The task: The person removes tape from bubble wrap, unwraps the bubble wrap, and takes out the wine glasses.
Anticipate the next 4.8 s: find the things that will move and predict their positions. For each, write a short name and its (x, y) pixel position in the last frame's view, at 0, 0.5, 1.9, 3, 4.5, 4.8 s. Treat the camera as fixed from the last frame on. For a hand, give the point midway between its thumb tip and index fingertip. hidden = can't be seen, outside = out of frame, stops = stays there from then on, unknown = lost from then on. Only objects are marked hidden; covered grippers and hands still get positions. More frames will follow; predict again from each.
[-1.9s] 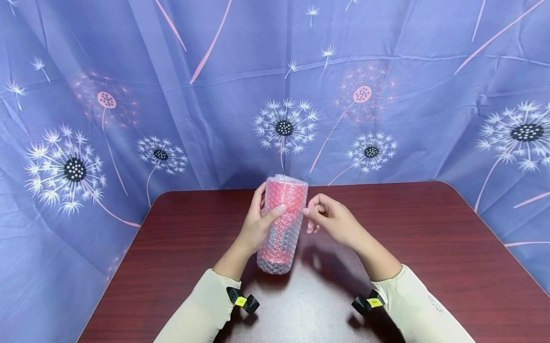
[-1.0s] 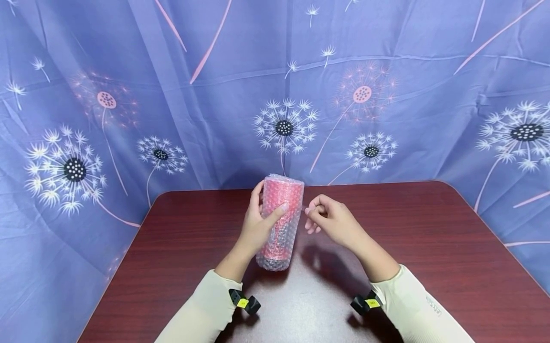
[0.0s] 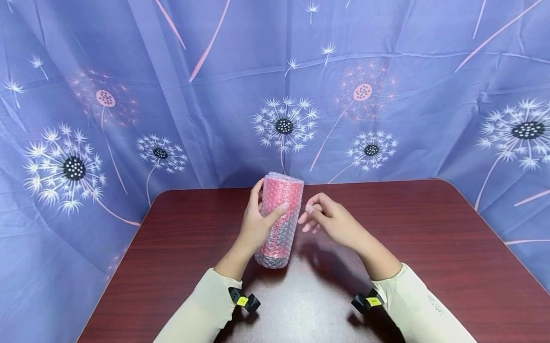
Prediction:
left hand: (278, 190) (278, 190) (282, 192) (283, 193) (287, 198) (287, 198)

